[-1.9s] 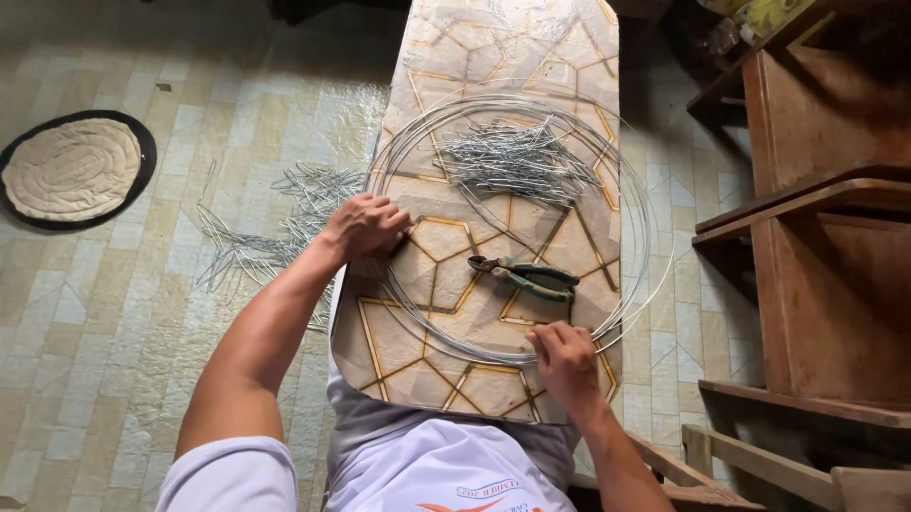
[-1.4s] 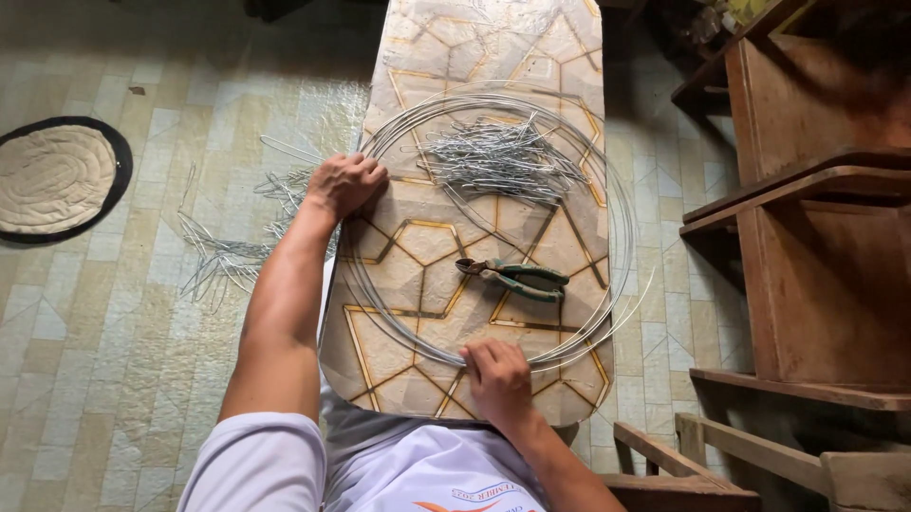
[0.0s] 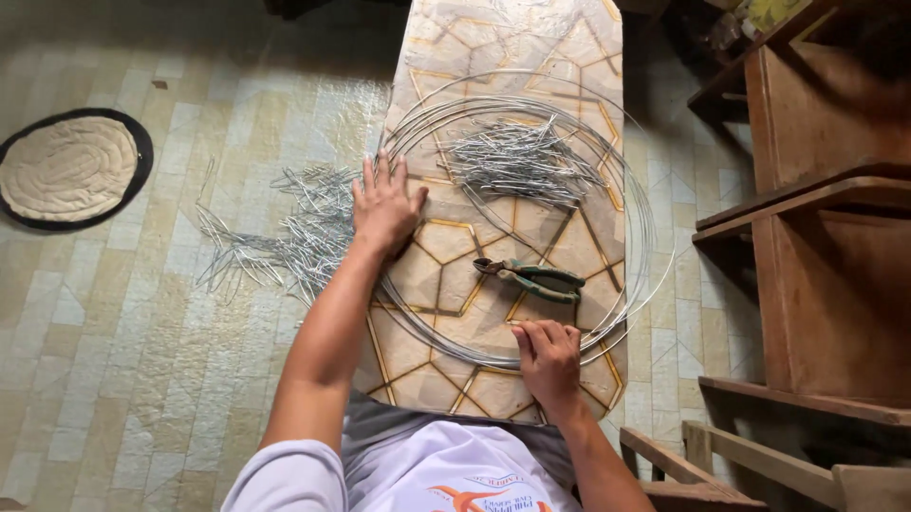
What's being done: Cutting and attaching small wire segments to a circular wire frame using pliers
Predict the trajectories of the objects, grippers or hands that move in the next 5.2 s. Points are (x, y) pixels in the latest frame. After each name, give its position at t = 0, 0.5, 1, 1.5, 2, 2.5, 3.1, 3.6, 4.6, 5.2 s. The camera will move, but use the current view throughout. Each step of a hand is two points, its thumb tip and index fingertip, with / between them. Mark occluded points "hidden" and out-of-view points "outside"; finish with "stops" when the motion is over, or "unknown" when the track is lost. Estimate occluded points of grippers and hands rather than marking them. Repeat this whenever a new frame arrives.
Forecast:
left hand: (428, 189)/(403, 163) (426, 188)/(402, 163) (429, 185)/(403, 160) (452, 202)/(453, 167) (442, 227)/(444, 196) (492, 220)/(496, 182) (535, 194)/(537, 151) (509, 205)/(557, 133) (500, 184)/(522, 145) (493, 175)/(500, 163)
right hand: (513, 330)/(517, 327) (561, 289)/(566, 287) (550, 282)/(557, 286) stops

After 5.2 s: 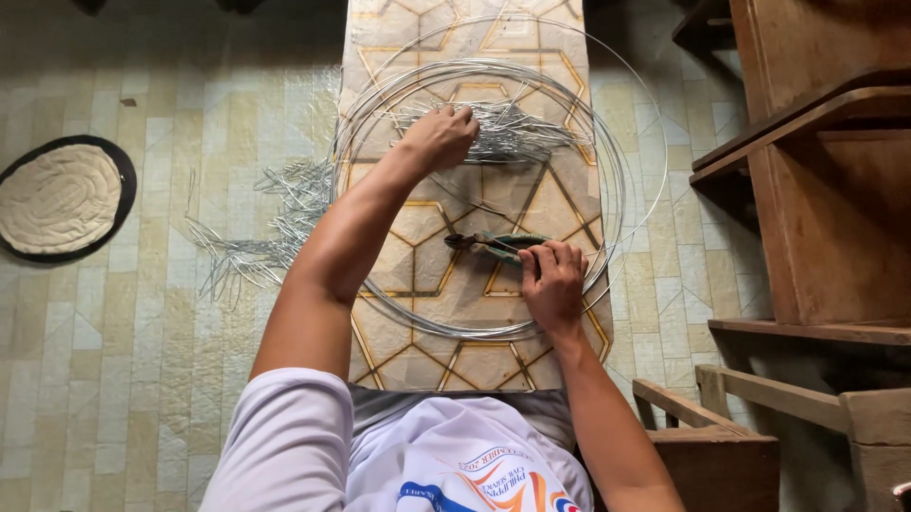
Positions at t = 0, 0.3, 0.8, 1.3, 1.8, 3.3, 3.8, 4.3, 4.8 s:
large coil of silver wire: (478, 199) (479, 197) (477, 197) (476, 195) (465, 191) (450, 191) stops
left hand: (459, 145)/(465, 131) (469, 117)/(457, 129) (462, 117)/(480, 114) (463, 165)/(474, 122) (435, 167)/(431, 141) (429, 259)/(423, 257) (414, 290)/(417, 265) (409, 312)/(417, 298) (416, 293)/(412, 288)
right hand: (520, 251)/(530, 253) (521, 252)/(529, 253) (520, 252)/(527, 253) (509, 268)/(514, 264) (461, 307)/(467, 300) (428, 332)/(438, 319) (454, 306)/(457, 289) (451, 313)/(455, 297) (501, 263)/(509, 255)

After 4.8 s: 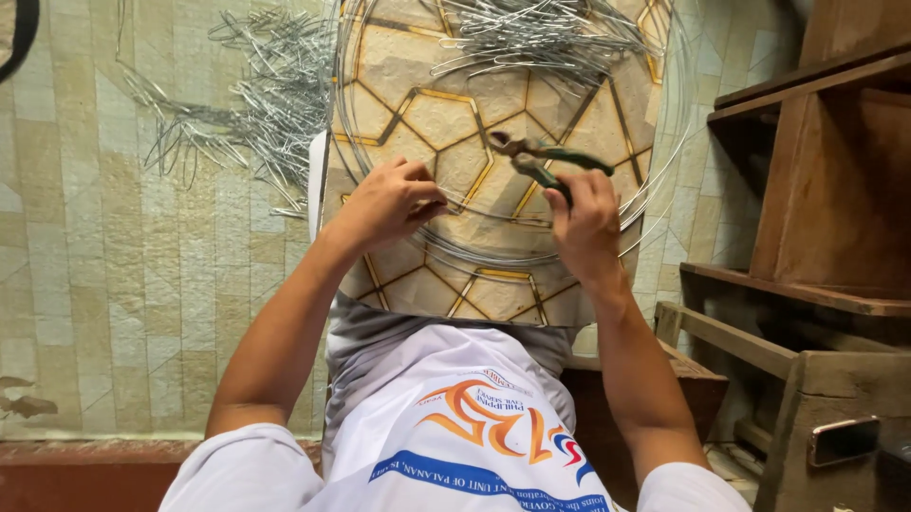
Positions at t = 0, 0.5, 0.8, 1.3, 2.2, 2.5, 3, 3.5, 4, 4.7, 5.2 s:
green-handled cutting pliers: (548, 161) (531, 212) stops
bunch of short wire segments: hidden hidden (518, 60) (525, 66) (646, 6) outside (170, 56) hidden hidden hidden hidden
bunch of short wire segments: hidden hidden hidden hidden hidden hidden (504, 110) (529, 102) (531, 106) (524, 109) (526, 114)
left hand: (442, 210)/(438, 204) (437, 216)/(436, 205) (448, 204)/(443, 182) (451, 181)/(446, 176) (599, 51)/(620, 19) (464, 21)/outside (195, 79)/(206, 78) (424, 100)/(429, 87) (516, 127)/(522, 89) (515, 125)/(529, 69) (521, 92)/(526, 108)
right hand: (547, 190)/(556, 180) (511, 244)/(526, 240) (546, 169)/(566, 151) (526, 69)/(534, 61) (641, 7)/outside outside (516, 75)/(532, 33) (558, 119)/(545, 63) (543, 132)/(545, 86) (530, 131)/(531, 108) (543, 131)/(547, 82)

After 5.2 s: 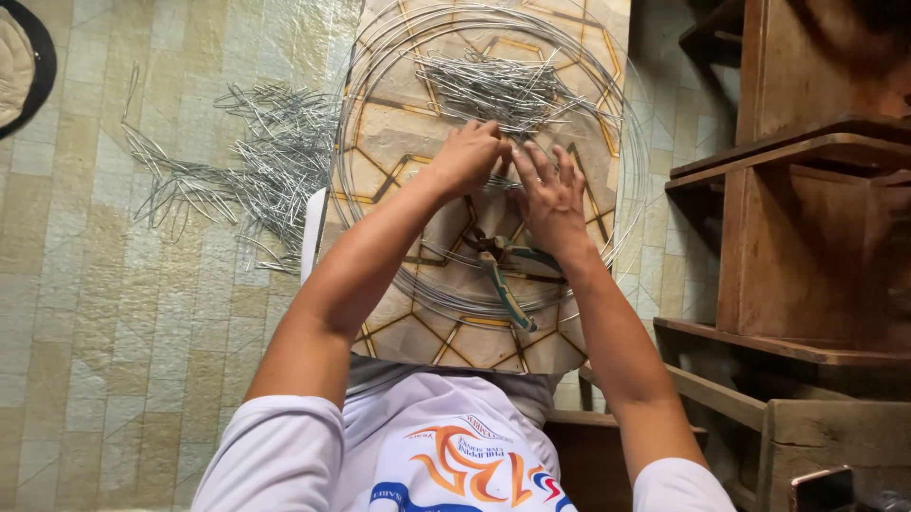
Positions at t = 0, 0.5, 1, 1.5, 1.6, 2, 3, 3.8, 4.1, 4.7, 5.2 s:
bunch of short wire segments: (500, 179) (502, 177) (504, 185) (347, 73) (276, 80) hidden hidden hidden hidden hidden hidden
bunch of short wire segments: hidden hidden hidden (496, 122) (496, 122) (493, 122) (493, 157) (498, 178) (488, 163) (216, 189) hidden
bunch of short wire segments: hidden hidden hidden hidden hidden hidden hidden hidden hidden (507, 98) (486, 146)
left hand: (495, 161)/(500, 174) (511, 163)/(504, 151) (492, 183)/(493, 168) (318, 81)/(326, 92) (251, 117)/(252, 112) (303, 113)/(285, 82) (475, 181)/(451, 115) (489, 180)/(487, 162) (456, 169)/(459, 162) (217, 198)/(192, 190) (482, 167)/(486, 122)
right hand: (515, 193)/(517, 153) (514, 205)/(506, 184) (518, 193)/(525, 190) (557, 145)/(585, 118) (548, 140)/(573, 112) (485, 148)/(496, 108) (520, 167)/(559, 140) (509, 187)/(507, 175) (490, 181)/(509, 145) (502, 125)/(511, 97) (495, 159)/(504, 150)

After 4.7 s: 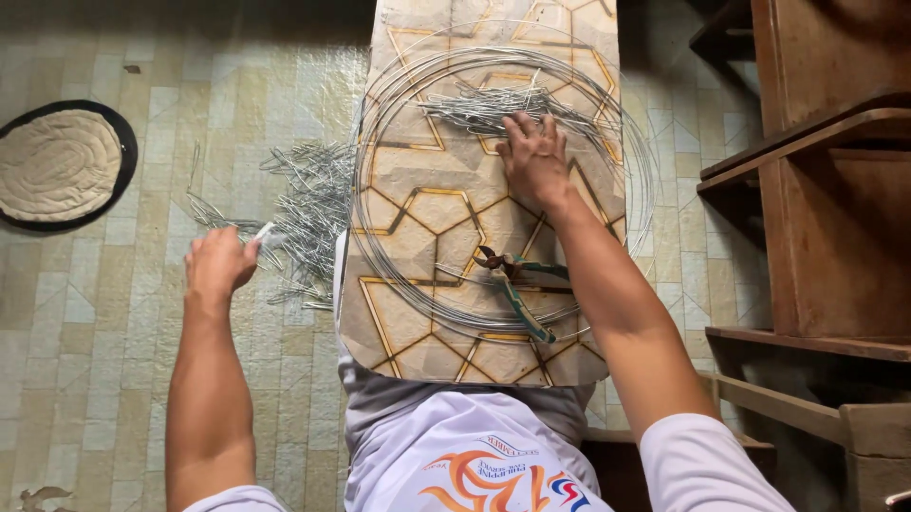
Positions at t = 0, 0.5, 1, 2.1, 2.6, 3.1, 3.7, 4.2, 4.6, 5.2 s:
bunch of short wire segments: (501, 125) (487, 171) (499, 189) (461, 182) (262, 229) hidden hidden hidden hidden hidden
bunch of short wire segments: hidden hidden hidden (496, 157) (496, 159) (480, 172) (498, 190) (257, 179) hidden hidden
left hand: (257, 245)/(237, 240) (485, 191)/(483, 149) (499, 203)/(489, 160) (430, 197)/(443, 187) (263, 242)/(239, 235) (463, 189)/(459, 138) (487, 202)/(488, 190) (248, 201)/(242, 203) (267, 210)/(246, 190) (475, 168)/(471, 135)
right hand: (499, 150)/(505, 123) (498, 182)/(506, 173) (519, 208)/(514, 197) (526, 202)/(545, 169) (500, 185)/(512, 157) (479, 204)/(494, 169) (506, 205)/(508, 195) (568, 153)/(591, 133) (498, 151)/(516, 116) (484, 159)/(495, 121)

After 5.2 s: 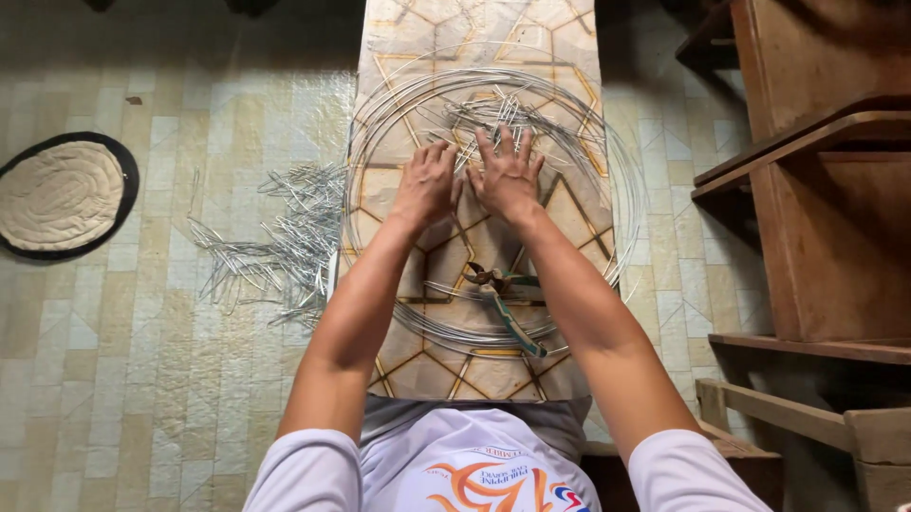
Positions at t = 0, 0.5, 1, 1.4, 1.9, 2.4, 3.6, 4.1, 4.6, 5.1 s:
bunch of short wire segments: (487, 135) (489, 173) (491, 207) (491, 217) (484, 217) (499, 222) (229, 242) hidden hidden hidden
bunch of short wire segments: hidden hidden hidden hidden hidden (459, 165) (459, 165) (459, 165) (473, 162) (493, 185)
left hand: (460, 181)/(455, 149) (463, 195)/(477, 171) (472, 219)/(474, 212) (457, 227)/(470, 206) (460, 232)/(473, 166) (477, 224)/(475, 210) (207, 280)/(208, 272) (383, 195)/(390, 153) (474, 188)/(485, 156) (489, 227)/(485, 172)
right hand: (469, 172)/(477, 134) (491, 213)/(493, 200) (500, 179)/(507, 169) (521, 192)/(519, 185) (506, 216)/(499, 212) (518, 213)/(524, 193) (544, 204)/(545, 203) (523, 235)/(515, 235) (479, 239)/(474, 238) (510, 160)/(536, 145)

